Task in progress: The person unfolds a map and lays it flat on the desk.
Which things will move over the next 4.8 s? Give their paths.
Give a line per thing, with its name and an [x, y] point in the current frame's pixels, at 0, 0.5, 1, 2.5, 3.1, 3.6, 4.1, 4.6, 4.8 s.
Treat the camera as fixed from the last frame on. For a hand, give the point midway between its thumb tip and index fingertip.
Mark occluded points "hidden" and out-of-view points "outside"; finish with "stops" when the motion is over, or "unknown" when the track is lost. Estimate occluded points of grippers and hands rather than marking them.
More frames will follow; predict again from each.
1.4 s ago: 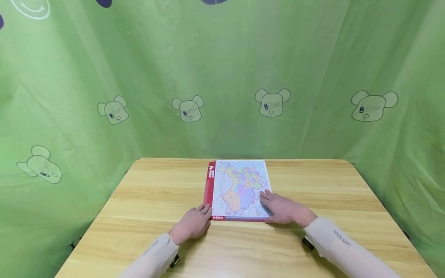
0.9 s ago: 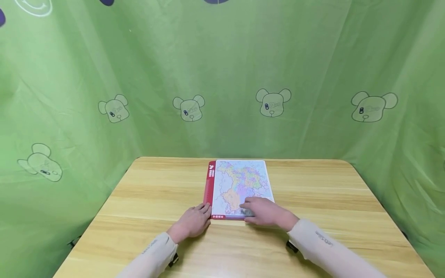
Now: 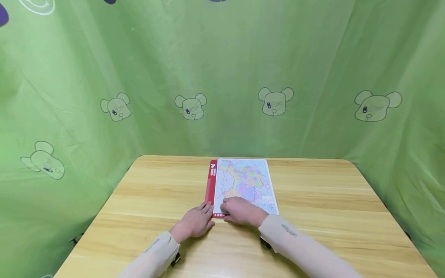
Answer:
right hand: [235, 215] [232, 215] [232, 215] [234, 197] [241, 189] [245, 184] [255, 182] [268, 180] [272, 180]

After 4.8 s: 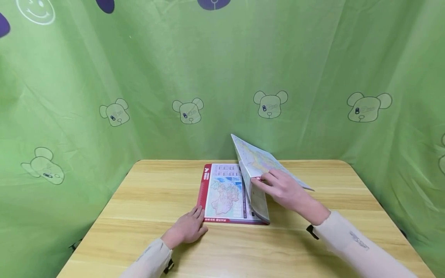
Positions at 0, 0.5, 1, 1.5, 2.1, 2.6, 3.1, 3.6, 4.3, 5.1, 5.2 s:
folding map with red border: [245, 185] [249, 184] [252, 181] [255, 180] [257, 178] [263, 178] [269, 181] [273, 183] [278, 185] [284, 187] [284, 187]
right hand: [267, 181] [277, 181] [285, 182] [293, 183] [300, 183] [312, 185] [323, 189] [330, 193] [338, 196] [343, 203] [344, 203]

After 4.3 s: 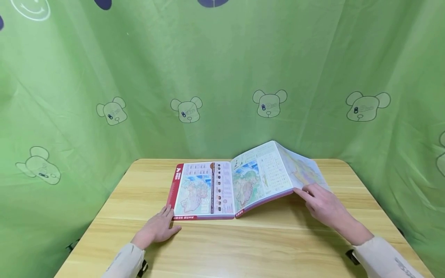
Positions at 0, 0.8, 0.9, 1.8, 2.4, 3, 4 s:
folding map with red border: [257, 182] [262, 184] stops
right hand: [309, 192] [315, 199] [316, 198] [317, 205] [315, 209] [313, 212] [315, 214]

